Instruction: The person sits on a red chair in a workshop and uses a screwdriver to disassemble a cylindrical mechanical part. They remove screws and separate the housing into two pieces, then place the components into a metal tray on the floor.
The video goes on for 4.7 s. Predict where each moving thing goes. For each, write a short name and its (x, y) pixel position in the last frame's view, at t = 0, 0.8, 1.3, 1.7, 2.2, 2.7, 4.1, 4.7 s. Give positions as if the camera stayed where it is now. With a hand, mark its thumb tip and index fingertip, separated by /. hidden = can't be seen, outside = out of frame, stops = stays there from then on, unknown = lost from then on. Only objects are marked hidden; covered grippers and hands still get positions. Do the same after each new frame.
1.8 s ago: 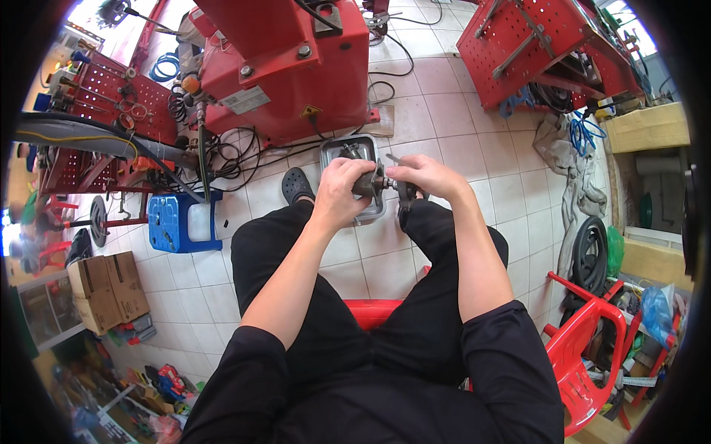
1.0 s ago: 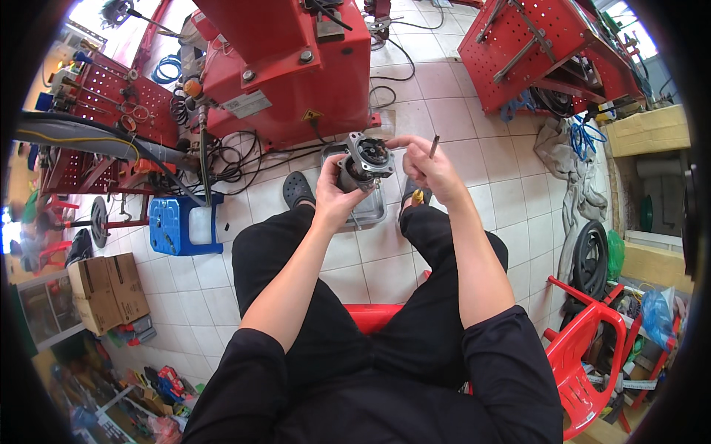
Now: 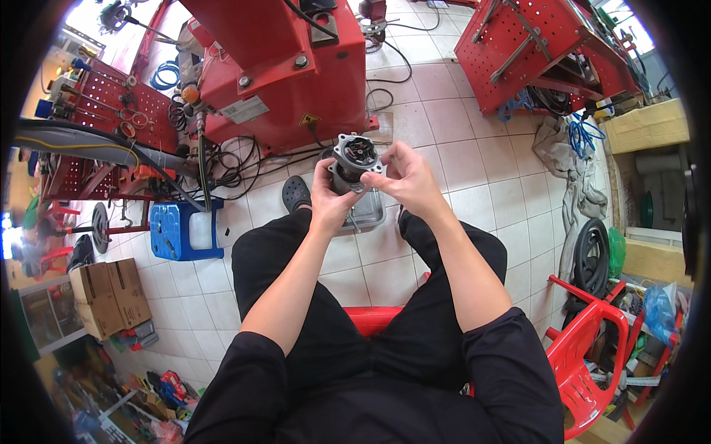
yellow-handled long screwdriver: (426, 170) (428, 165) (427, 165) (426, 166) (403, 172) (415, 169) (405, 175) (408, 176)
cylindrical motor body with shaft: (349, 173) (358, 178) (355, 174) (356, 175) (359, 184) (350, 176) (371, 173) (371, 172)
grey metal motor end cap: (359, 152) (409, 142) (413, 138) (413, 140) (393, 154) (406, 146) (398, 158) (401, 154)
left hand: (367, 188)/(342, 161) (371, 193)/(352, 167) (372, 191)/(350, 155) (368, 186)/(358, 162) (377, 198)/(359, 173) (370, 186)/(358, 167) (373, 186)/(361, 164) (366, 185)/(362, 163)
right hand: (367, 180)/(382, 157) (394, 162)/(401, 128) (407, 145)/(402, 129) (409, 148)/(399, 133) (374, 173)/(389, 132) (395, 159)/(395, 136) (395, 158)/(375, 165) (392, 156)/(376, 155)

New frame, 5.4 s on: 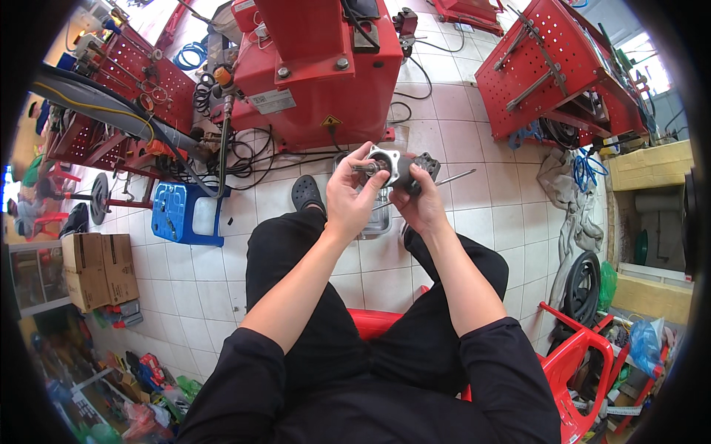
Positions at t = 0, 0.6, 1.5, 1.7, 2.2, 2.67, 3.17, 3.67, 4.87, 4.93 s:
yellow-handled long screwdriver: (422, 189) (413, 192) (453, 176) (467, 177) (459, 175) (455, 175) (451, 173) (439, 177) (459, 171) (460, 171)
cylindrical motor body with shaft: (391, 168) (389, 166) (361, 200) (362, 201) (371, 209) (376, 205) (372, 209) (364, 210) (373, 211) (374, 212)
grey metal motor end cap: (424, 170) (430, 170) (470, 153) (480, 156) (463, 160) (456, 159) (451, 155) (443, 153) (451, 156) (451, 156)
left hand: (384, 173)/(373, 159) (362, 160)/(364, 159) (372, 203)/(343, 188) (372, 207)/(346, 195) (380, 215)/(359, 207) (381, 214)/(360, 202) (380, 219)/(357, 203) (354, 209)/(350, 204) (378, 218)/(363, 204) (379, 219)/(363, 205)
right hand: (413, 166)/(407, 157) (402, 169)/(422, 152) (462, 134)/(459, 143) (473, 136)/(470, 144) (454, 144)/(457, 147) (447, 148)/(450, 148) (437, 145)/(443, 143) (427, 144)/(435, 140) (434, 151)/(440, 148) (435, 151)/(442, 147)

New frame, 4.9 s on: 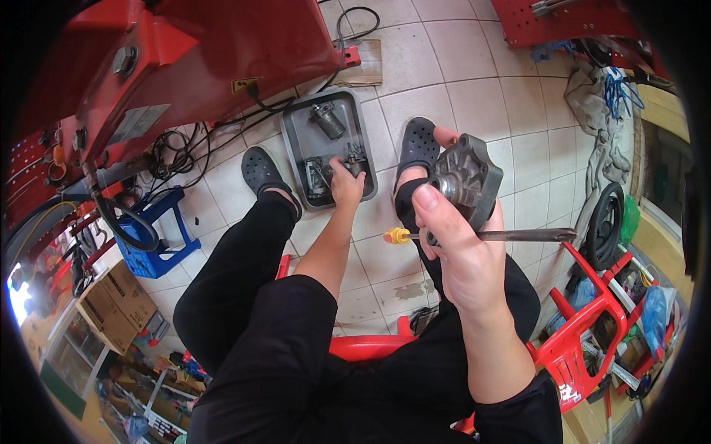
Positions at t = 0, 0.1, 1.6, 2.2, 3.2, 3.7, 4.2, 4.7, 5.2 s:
yellow-handled long screwdriver: (480, 235) (482, 235) (370, 291) hidden (393, 235) (343, 299) (334, 314) (337, 317) (348, 337)
cylindrical motor body with shaft: (354, 164) (356, 166) (341, 235) stops
grey metal motor end cap: (464, 184) (466, 185) (346, 256) (308, 217) (277, 203) (253, 198) (234, 201) (228, 201) (222, 198)
left hand: (362, 174)/(338, 161) (363, 176)/(339, 162) (281, 266)/(289, 215) (245, 201)/(307, 175) (244, 202)/(278, 172) (213, 201)/(258, 171) (192, 209)/(234, 174) (189, 210)/(222, 181) (189, 215)/(202, 178)
right hand: (421, 192)/(439, 141) (423, 191)/(442, 139) (345, 305)/(301, 221) (315, 245)/(352, 164) (431, 163)/(417, 140) (313, 250)/(301, 262) (296, 273)/(279, 278) (299, 277)/(279, 280) (303, 292)/(288, 302)

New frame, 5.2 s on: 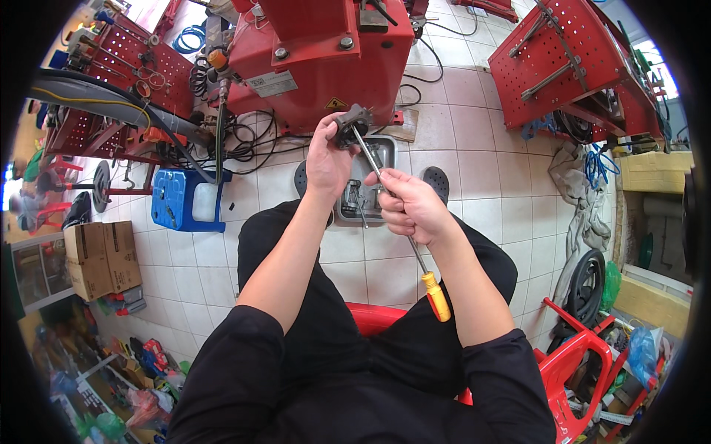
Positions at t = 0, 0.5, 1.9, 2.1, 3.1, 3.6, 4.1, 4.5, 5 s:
yellow-handled long screwdriver: (400, 220) (400, 209) (446, 220) (447, 223) (446, 228) (445, 230) (444, 230) (443, 234) (440, 238)
grey metal motor end cap: (351, 125) (349, 127) (368, 142) (371, 145) (376, 151) (378, 154) (379, 155) (386, 159) (388, 163)
left hand: (329, 124)/(343, 114) (333, 126)/(345, 120) (358, 133)/(364, 135) (361, 134)/(367, 137) (366, 138)/(372, 140) (369, 140)/(375, 144) (372, 143)/(377, 146) (376, 146)/(381, 151) (382, 146)/(385, 154)
right hand: (386, 174)/(371, 183) (384, 177)/(371, 187) (407, 180)/(412, 177) stops

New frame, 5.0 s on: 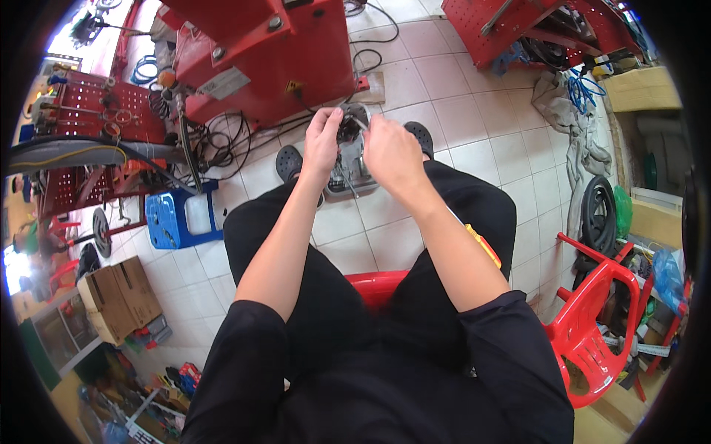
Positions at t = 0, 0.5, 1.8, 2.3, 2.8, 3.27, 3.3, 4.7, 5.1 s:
yellow-handled long screwdriver: (422, 186) (444, 171) (418, 147) (371, 119) (417, 142) (390, 155) (386, 136) (426, 109) (429, 115)
grey metal motor end cap: (350, 124) (352, 127) (346, 125) (346, 125) (333, 112) (322, 107) (320, 104) (313, 98) (316, 97)
left hand: (338, 109)/(344, 116) (334, 109)/(353, 116) (329, 113)/(343, 112) (330, 114)/(346, 116) (311, 101)/(331, 108) (300, 98)/(321, 101) (299, 98)/(321, 99) (299, 107)/(301, 87) (306, 109)/(307, 89)
right hand: (374, 133)/(378, 132) (375, 123)/(383, 118) (353, 119)/(355, 109) (361, 120)/(362, 110) (451, 53)/(433, 62) (366, 82)/(357, 111) (365, 85)/(361, 113) (371, 97)/(399, 112) (377, 103)/(392, 96)

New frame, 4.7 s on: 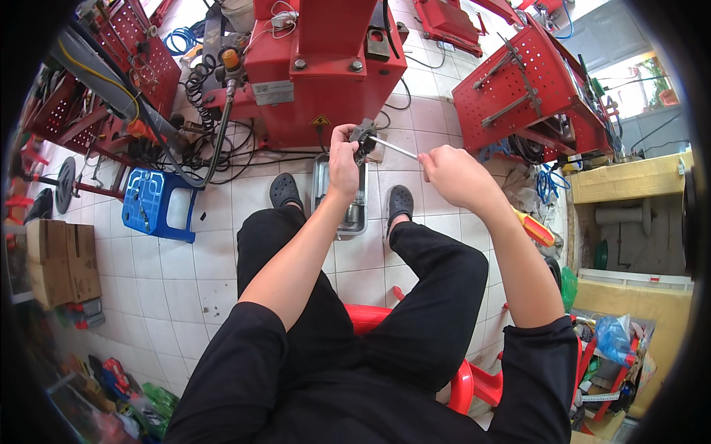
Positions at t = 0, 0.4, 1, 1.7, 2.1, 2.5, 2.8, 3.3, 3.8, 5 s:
yellow-handled long screwdriver: (455, 178) (457, 182) (431, 166) (404, 157) (407, 154) (412, 159) (428, 158) (451, 167) (449, 196) (430, 184)
grey metal motor end cap: (363, 140) (367, 141) (370, 147) (379, 162) (380, 159) (382, 159) (383, 156) (377, 152) (371, 151) (386, 160)
small metal spring clip: hidden hidden hidden hidden hidden hidden hidden (414, 158) (455, 167) (400, 176)
left hand: (350, 143)/(356, 127) (357, 147)/(362, 131) (353, 143)/(364, 134) (368, 146)/(382, 145) (369, 147)/(382, 146) (370, 147)/(382, 143) (367, 146)/(382, 142) (358, 144)/(377, 142) (352, 143)/(376, 142) (397, 167)/(384, 149)
right hand: (423, 158)/(433, 175) (425, 163)/(434, 161) (412, 151)/(421, 161) (391, 156)/(393, 149) (395, 154)/(397, 146) (396, 156)/(399, 148) (403, 153)/(404, 151) (423, 154)/(422, 152) (456, 167)/(449, 164) (408, 173)/(408, 171)

